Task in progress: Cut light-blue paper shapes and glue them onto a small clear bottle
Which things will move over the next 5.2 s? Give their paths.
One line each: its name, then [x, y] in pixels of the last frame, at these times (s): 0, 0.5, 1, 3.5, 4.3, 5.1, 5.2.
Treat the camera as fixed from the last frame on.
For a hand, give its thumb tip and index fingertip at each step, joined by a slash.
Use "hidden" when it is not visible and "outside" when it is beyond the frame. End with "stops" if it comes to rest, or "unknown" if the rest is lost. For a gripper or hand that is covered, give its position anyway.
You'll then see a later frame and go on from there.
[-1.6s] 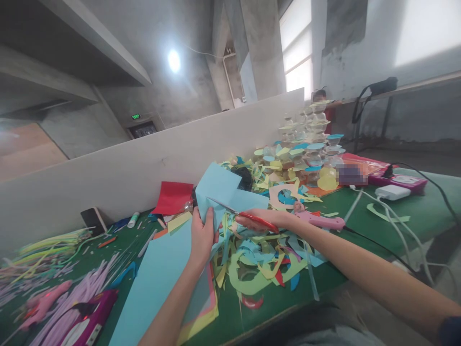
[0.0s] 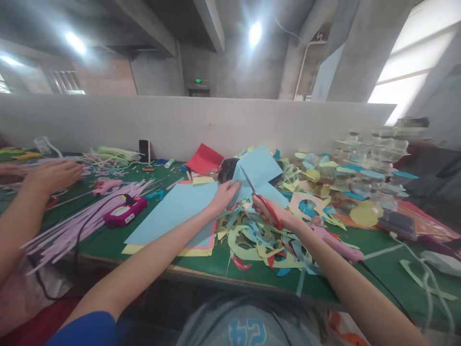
red-handled scissors: [259, 199] [259, 199] [259, 200] [259, 198] [255, 186] stops
left hand: [244, 181]/[240, 192] [245, 182]/[240, 191] [243, 182]/[238, 192] [247, 185]/[243, 194] [244, 179]/[243, 181] stops

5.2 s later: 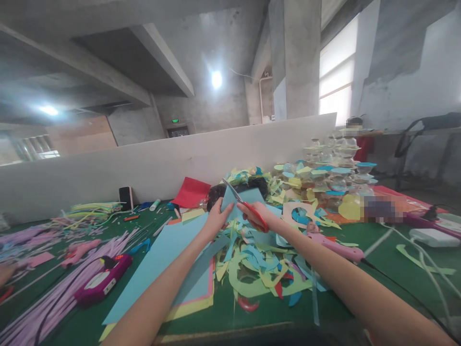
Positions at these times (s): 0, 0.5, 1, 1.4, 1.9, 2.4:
red-handled scissors: [244, 206] [249, 196] [249, 197] [248, 195] stops
left hand: [235, 202]/[231, 205] [235, 201]/[231, 205] [241, 204]/[233, 203] [247, 211]/[239, 205] [240, 206]/[238, 212] [242, 209]/[237, 212]
right hand: [236, 206]/[246, 220] [239, 203]/[248, 212] [243, 207]/[250, 213] [238, 201]/[250, 213] [244, 206]/[249, 211] [241, 197]/[247, 205]

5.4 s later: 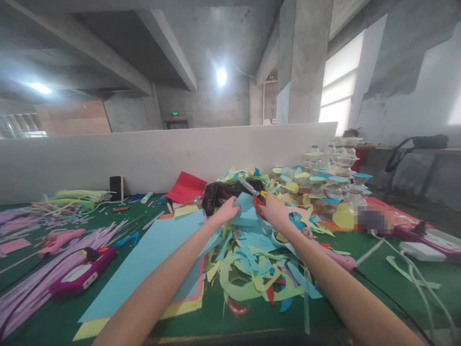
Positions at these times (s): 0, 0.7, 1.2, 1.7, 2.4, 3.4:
red-handled scissors: [257, 195] [258, 189] [259, 190] [253, 196] [250, 204] hidden
folded light-blue paper piece: [243, 205] [209, 204] [187, 203] [185, 206] stops
light-blue paper strip: [254, 229] [254, 229] [254, 229] [254, 229] [250, 214] [262, 176]
right hand: [260, 203]/[265, 202] [260, 199]/[264, 198] [259, 199]/[264, 199] [257, 207]/[260, 206] [258, 213]/[256, 211] unknown

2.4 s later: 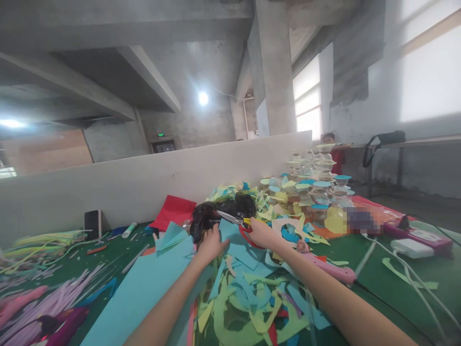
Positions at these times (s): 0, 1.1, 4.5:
light-blue paper strip: [238, 242] [239, 206] [217, 202]
left hand: [226, 241]/[217, 225] [234, 230]/[235, 217] [213, 201]/[210, 208]

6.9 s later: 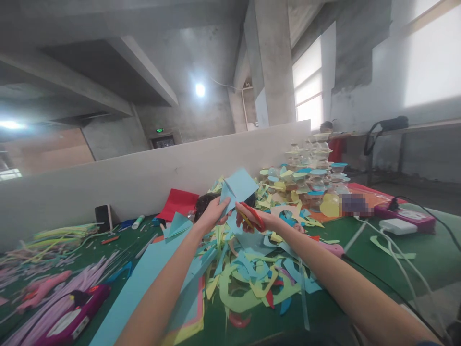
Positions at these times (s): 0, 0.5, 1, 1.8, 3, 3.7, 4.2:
red-handled scissors: [243, 207] [241, 205] [245, 198] [252, 196] [252, 199] [255, 197] [258, 198]
light-blue paper strip: [231, 192] [228, 192] [225, 198] [238, 208] [236, 202] [235, 208] [235, 218]
left hand: [232, 197]/[229, 204] [230, 195]/[227, 205] [233, 198]/[228, 199] [245, 220]/[239, 202] [229, 205]/[227, 205] [225, 210]/[226, 207] [244, 229]/[245, 222]
right hand: [234, 205]/[239, 225] [232, 204]/[247, 224] [237, 198]/[241, 211] [238, 203]/[249, 210] [245, 207]/[250, 212] [246, 196]/[252, 206] [249, 193]/[253, 204]

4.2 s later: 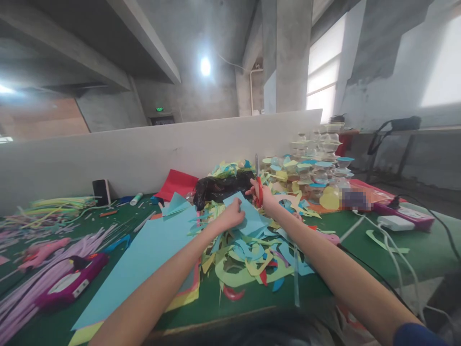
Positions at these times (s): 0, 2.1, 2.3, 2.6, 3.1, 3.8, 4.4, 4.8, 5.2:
red-handled scissors: [259, 185] [262, 181] [260, 182] [258, 183] [258, 183] [258, 181] [242, 195] [251, 177] [257, 175]
light-blue paper strip: [233, 202] [172, 205] [175, 206] stops
light-blue paper strip: [251, 221] [251, 221] [251, 221] [251, 221] [251, 221] [251, 221] [251, 221] [247, 196] [241, 180]
left hand: [241, 213]/[242, 207] [167, 209]/[165, 205] [166, 209]/[164, 206] [165, 208]/[164, 205] [168, 206]/[161, 199] [217, 185]/[217, 183] [225, 199]/[226, 192] [228, 183]/[223, 178] [231, 183]/[228, 184]

